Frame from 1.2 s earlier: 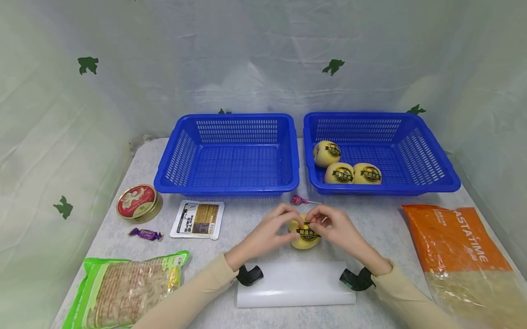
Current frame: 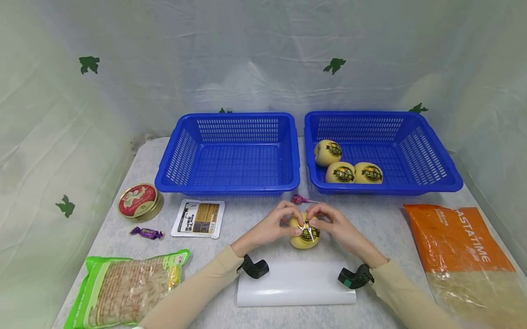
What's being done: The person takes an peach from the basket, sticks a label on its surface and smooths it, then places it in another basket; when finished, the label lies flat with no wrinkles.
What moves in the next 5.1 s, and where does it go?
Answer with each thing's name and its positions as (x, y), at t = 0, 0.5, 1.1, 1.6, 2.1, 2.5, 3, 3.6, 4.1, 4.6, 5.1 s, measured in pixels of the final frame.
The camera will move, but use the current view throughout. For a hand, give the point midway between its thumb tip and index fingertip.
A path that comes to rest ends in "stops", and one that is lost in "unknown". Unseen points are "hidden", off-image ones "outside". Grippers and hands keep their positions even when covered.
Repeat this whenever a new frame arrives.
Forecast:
left hand: (294, 229) (296, 233) (293, 232) (292, 229) (293, 225) (294, 225) (297, 228) (297, 231) (297, 231) (301, 231) (304, 233)
right hand: (301, 220) (300, 228) (302, 224) (303, 222) (301, 220) (303, 223) (300, 229) (306, 223) (305, 229) (310, 223) (375, 195)

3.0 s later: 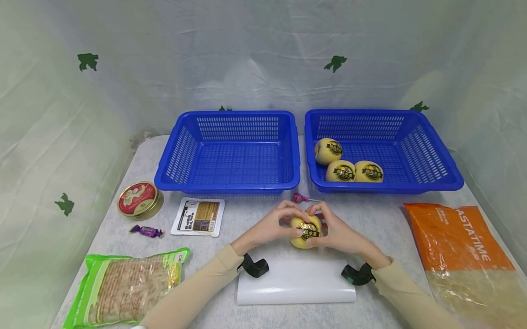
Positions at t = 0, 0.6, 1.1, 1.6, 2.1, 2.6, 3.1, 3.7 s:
yellow peach: (305, 232) (305, 232) (305, 232) (305, 232) (306, 232) (328, 212) (359, 139) (359, 135)
round black and gold label: (308, 230) (308, 232) (307, 230) (307, 231) (308, 232) (328, 211) (363, 135) (363, 131)
left hand: (297, 227) (298, 230) (298, 230) (301, 230) (304, 232) (324, 210) (357, 135) (360, 131)
right hand: (300, 228) (306, 222) (305, 227) (310, 222) (376, 194) (394, 187) stops

